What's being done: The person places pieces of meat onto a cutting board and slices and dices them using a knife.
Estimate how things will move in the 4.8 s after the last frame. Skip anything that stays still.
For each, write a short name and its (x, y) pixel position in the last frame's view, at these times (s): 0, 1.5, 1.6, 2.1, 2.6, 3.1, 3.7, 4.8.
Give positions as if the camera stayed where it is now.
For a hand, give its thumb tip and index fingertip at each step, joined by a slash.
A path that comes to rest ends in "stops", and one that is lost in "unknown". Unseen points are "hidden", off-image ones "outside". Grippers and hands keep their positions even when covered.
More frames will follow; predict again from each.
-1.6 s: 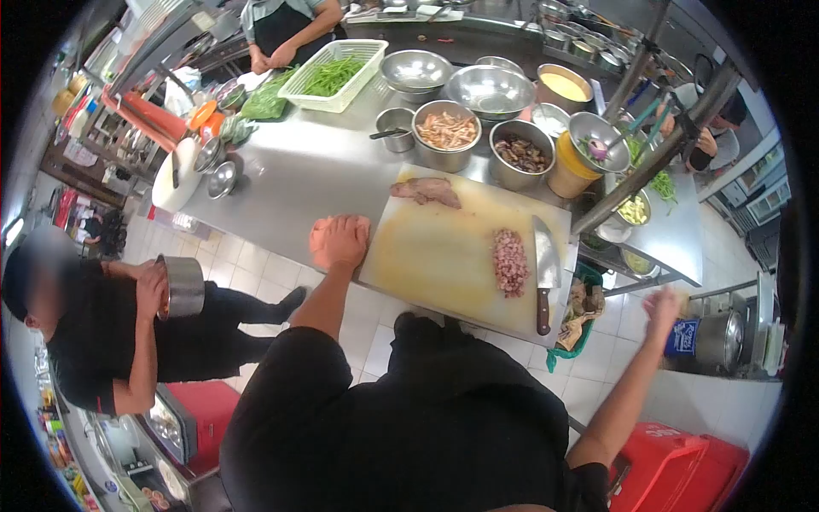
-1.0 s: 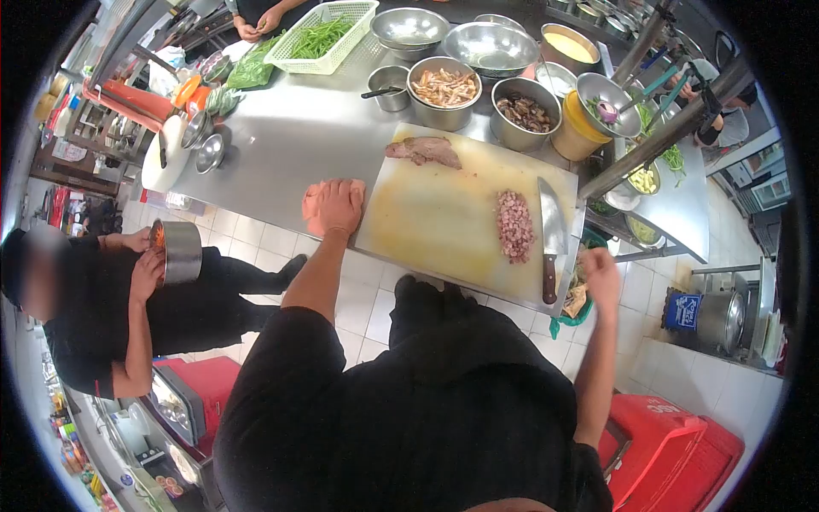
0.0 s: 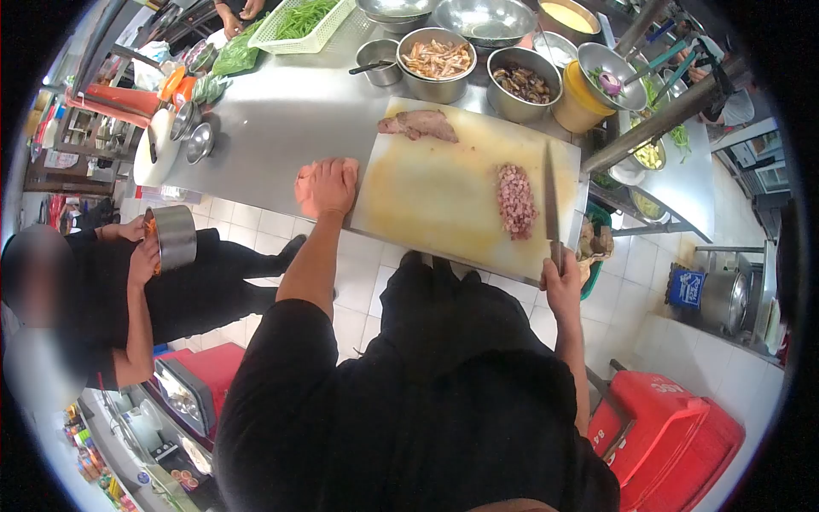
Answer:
large kitchen knife: (552, 211) (500, 242) (512, 238) (488, 201) (482, 198) (480, 185) (473, 185) (472, 187)
large slab of meat: (418, 125) (429, 138) (431, 154) (452, 191) stops
left hand: (348, 169)/(341, 160) (418, 151)/(427, 127) (422, 161)/(431, 140) (453, 202)/(455, 179) (453, 197)/(457, 181) stops
right hand: (545, 262)/(548, 252) (490, 299)/(505, 279) (502, 300)/(517, 280) (497, 257)/(503, 223) (498, 248)/(498, 213) (495, 222)/(494, 189) (485, 228)/(487, 191) (485, 234)/(485, 199)

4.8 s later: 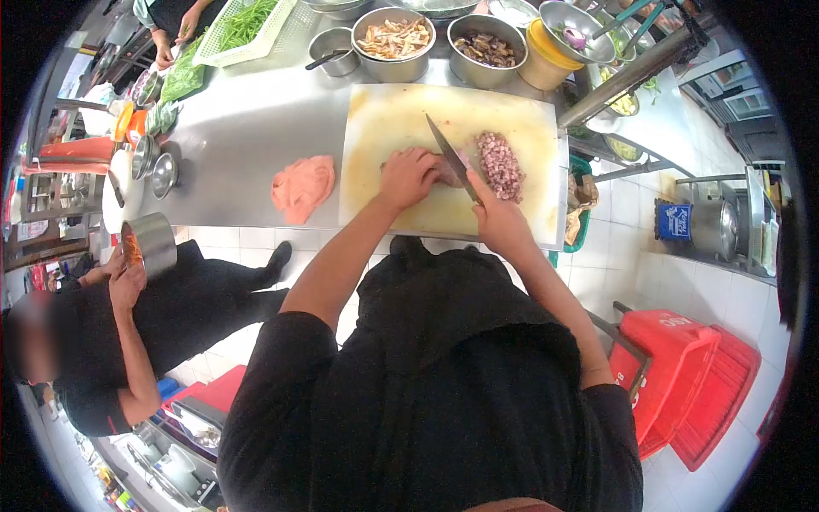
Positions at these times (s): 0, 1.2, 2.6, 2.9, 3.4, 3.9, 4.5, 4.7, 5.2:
large kitchen knife: (454, 161) (450, 157) (439, 161) (439, 158) (457, 146) (501, 181) (511, 183) (513, 186) (512, 195)
large slab of meat: (433, 169) (429, 167) (425, 171) (424, 170) (423, 172) (418, 170) (373, 130) (379, 129) (379, 129)
pink meat slice: hidden hidden hidden hidden (450, 167) (450, 167) (450, 167) (452, 166) (404, 169)
left hand: (436, 174)/(439, 162) (433, 174)/(434, 161) (430, 174)/(430, 163) (431, 173)/(430, 163) (427, 173)/(427, 161) (424, 182)/(420, 156) (415, 138)/(415, 121) (446, 176)/(457, 164) (398, 175)/(405, 163)
right hand: (479, 208)/(472, 172) (472, 205)/(466, 166) (465, 210)/(457, 171) (462, 200)/(452, 160) (473, 195)/(476, 159) (507, 234)/(521, 197) (509, 242)/(531, 207) (510, 247)/(530, 211) (517, 256)/(532, 220)

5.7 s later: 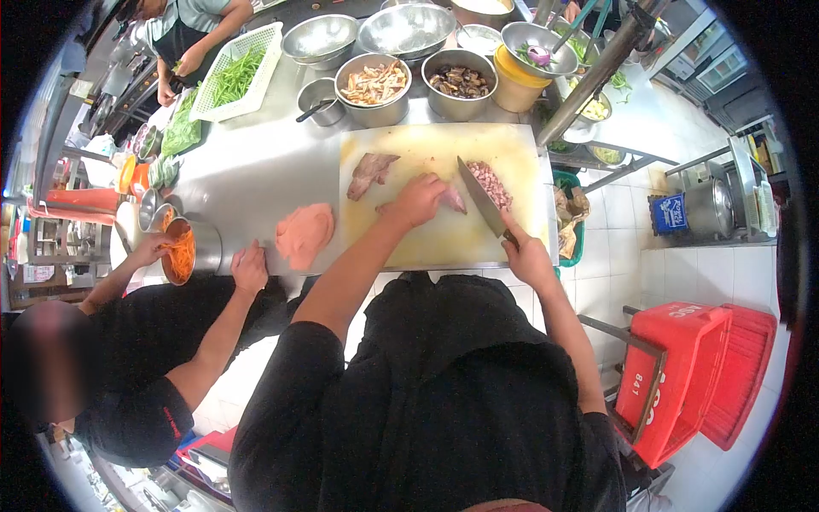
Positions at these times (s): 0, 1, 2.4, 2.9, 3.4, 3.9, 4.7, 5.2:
large kitchen knife: (484, 202) (479, 204) (453, 213) (448, 210) (441, 195) (438, 204) (447, 212) (449, 213)
pink meat slice: (385, 207) (385, 207) (385, 207) (385, 207) (385, 207) (385, 207) (388, 214) (431, 220)
pink meat slice: (452, 197) (450, 215) (444, 215) (445, 216) (445, 217) (446, 212) (447, 206) (448, 202)
left hand: (437, 197)/(447, 191) (442, 217)/(450, 212) (438, 217)/(437, 212) (435, 216)/(440, 212) (436, 216)/(437, 212) (437, 216)/(436, 211) (421, 212)/(421, 195) (425, 228)/(434, 214)
right hand: (505, 245)/(503, 209) (501, 251)/(499, 215) (481, 262)/(474, 226) (479, 250)/(465, 214) (466, 238)/(459, 203) (472, 252)/(459, 213) (476, 261)/(472, 223) (477, 257)/(471, 221)

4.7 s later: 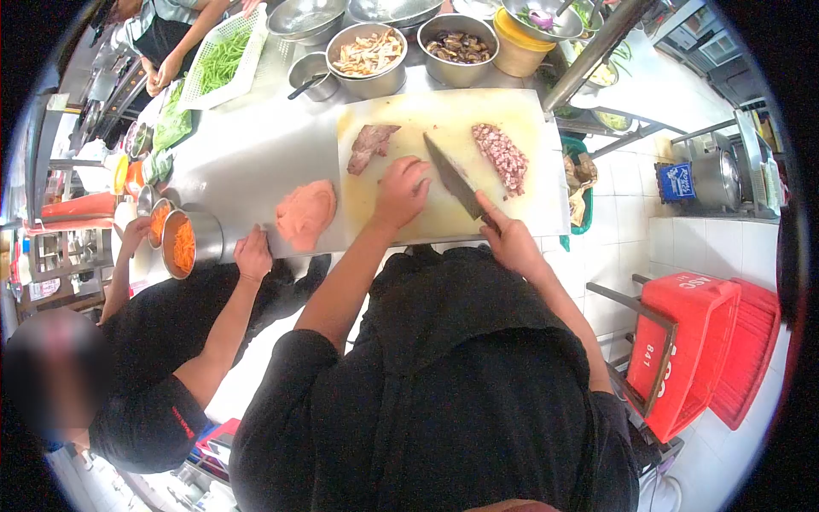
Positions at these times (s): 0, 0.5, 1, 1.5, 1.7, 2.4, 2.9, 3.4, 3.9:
large kitchen knife: (454, 182) (456, 183) (441, 187) (439, 185) (432, 187) (427, 171) (425, 187) (416, 173) (461, 172)
pink meat slice: (392, 187) (437, 191) (435, 192) (436, 194) (435, 196) (435, 193) (429, 189) (432, 185) (442, 186)
left hand: (427, 183)/(426, 166) (431, 199)/(440, 184) (423, 202)/(426, 190) (424, 197)/(424, 192) (423, 197)/(424, 189) (422, 197)/(423, 190) (419, 194)/(420, 189) (422, 193)/(421, 189) (432, 192)/(436, 178)
right hand: (487, 232)/(481, 193) (488, 228)/(480, 191) (483, 233)/(468, 197) (478, 232)/(466, 195) (476, 233)/(459, 197) (461, 211)/(448, 176) (468, 233)/(450, 195) (453, 222)/(442, 185) (487, 221)/(485, 186)

